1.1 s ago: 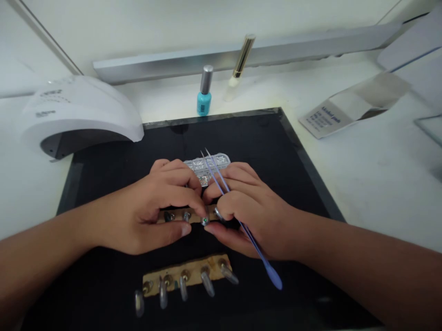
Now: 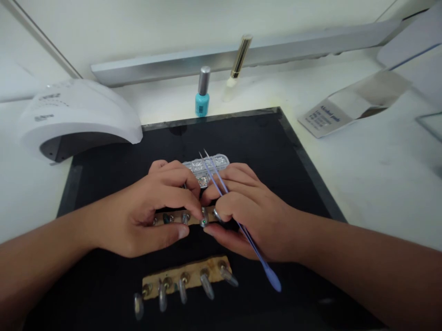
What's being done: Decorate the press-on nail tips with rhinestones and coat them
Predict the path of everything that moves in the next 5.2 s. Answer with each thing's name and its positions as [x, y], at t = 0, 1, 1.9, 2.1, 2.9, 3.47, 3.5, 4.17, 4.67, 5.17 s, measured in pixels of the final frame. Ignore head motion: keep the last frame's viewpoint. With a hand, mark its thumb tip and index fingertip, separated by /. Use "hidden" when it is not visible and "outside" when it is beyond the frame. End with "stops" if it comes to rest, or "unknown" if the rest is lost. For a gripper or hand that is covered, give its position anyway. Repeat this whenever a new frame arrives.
purple tweezers: [242, 226] [241, 223] [241, 224] [240, 223] [241, 224] [243, 219] [245, 218] hidden [295, 141] [260, 150]
left hand: [187, 223]/[201, 225] [186, 227]/[202, 228] [188, 224]/[203, 226] [188, 223]/[201, 225] [188, 224]/[202, 227] [176, 195]/[183, 194] [174, 188]/[179, 189] [173, 184]/[178, 182] [176, 188]/[182, 182] [174, 181]/[180, 185]
right hand: [209, 220]/[225, 224] [209, 219]/[223, 222] [209, 219]/[223, 224] [209, 218]/[223, 222] [209, 218]/[224, 223] [206, 228]/[228, 219] [206, 231]/[229, 218] unknown

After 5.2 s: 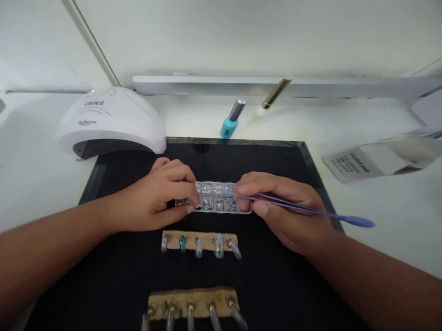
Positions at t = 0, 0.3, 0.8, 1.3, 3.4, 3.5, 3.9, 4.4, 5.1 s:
purple tweezers: [294, 206] [286, 197] [266, 227] [270, 217] [289, 222] [286, 216] [282, 200] [268, 188] [261, 195]
left hand: [190, 202]/[196, 208] [190, 196]/[194, 201] [192, 192]/[193, 197] [192, 192]/[193, 198] [197, 188]/[202, 189] [197, 188]/[204, 187] [197, 191]/[203, 194] [194, 194]/[200, 197] [197, 190]/[197, 193]
right hand: [252, 203]/[239, 195] [258, 198]/[241, 193] [226, 222]/[217, 218] [227, 213]/[223, 216] [258, 217]/[248, 204] unknown

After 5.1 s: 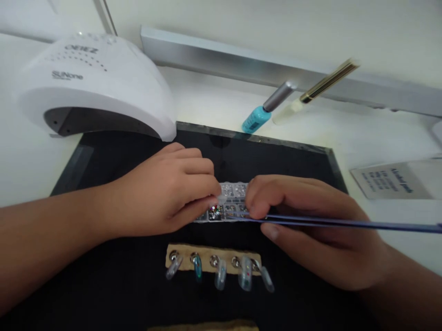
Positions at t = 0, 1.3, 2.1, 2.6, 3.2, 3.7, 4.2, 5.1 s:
purple tweezers: [335, 223] [318, 257] [324, 257] [325, 256] [326, 251] hidden hidden hidden
left hand: [217, 196]/[213, 198] [219, 196]/[214, 200] [218, 196]/[214, 201] [219, 197]/[214, 202] [219, 197]/[214, 201] [218, 201]/[214, 202] [217, 223]/[225, 207] [254, 272]/[260, 252]
right hand: [258, 219]/[259, 224] [259, 229]/[247, 235] [257, 227]/[246, 233] [255, 227]/[246, 233] [255, 226]/[248, 232] [292, 242]/[297, 259] unknown

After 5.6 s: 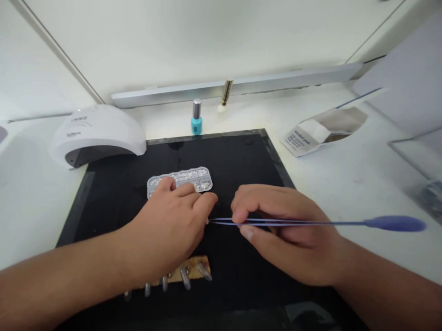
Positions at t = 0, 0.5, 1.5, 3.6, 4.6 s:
purple tweezers: [311, 222] [279, 221] [278, 225] hidden [204, 178]
left hand: [201, 214]/[211, 206] [189, 230]/[199, 215] [182, 226]/[192, 229] [176, 177]/[180, 177] [177, 176]/[181, 177]
right hand: [245, 218]/[241, 229] [232, 219]/[229, 225] [231, 220]/[226, 226] unknown

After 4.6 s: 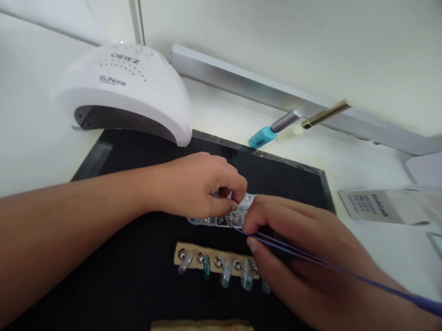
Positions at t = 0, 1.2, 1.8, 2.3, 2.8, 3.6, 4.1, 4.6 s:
purple tweezers: [331, 267] [322, 269] [367, 291] hidden outside hidden outside outside
left hand: [229, 203]/[233, 207] [229, 203]/[231, 207] [232, 208]/[234, 210] [244, 253]/[249, 242] [245, 284]/[264, 288] [163, 294]/[171, 252] [178, 251]/[172, 240] [178, 243]/[172, 238]
right hand: [255, 231]/[255, 246] [247, 231]/[248, 246] [280, 249]/[283, 266] outside outside outside outside [261, 312]/[255, 320]

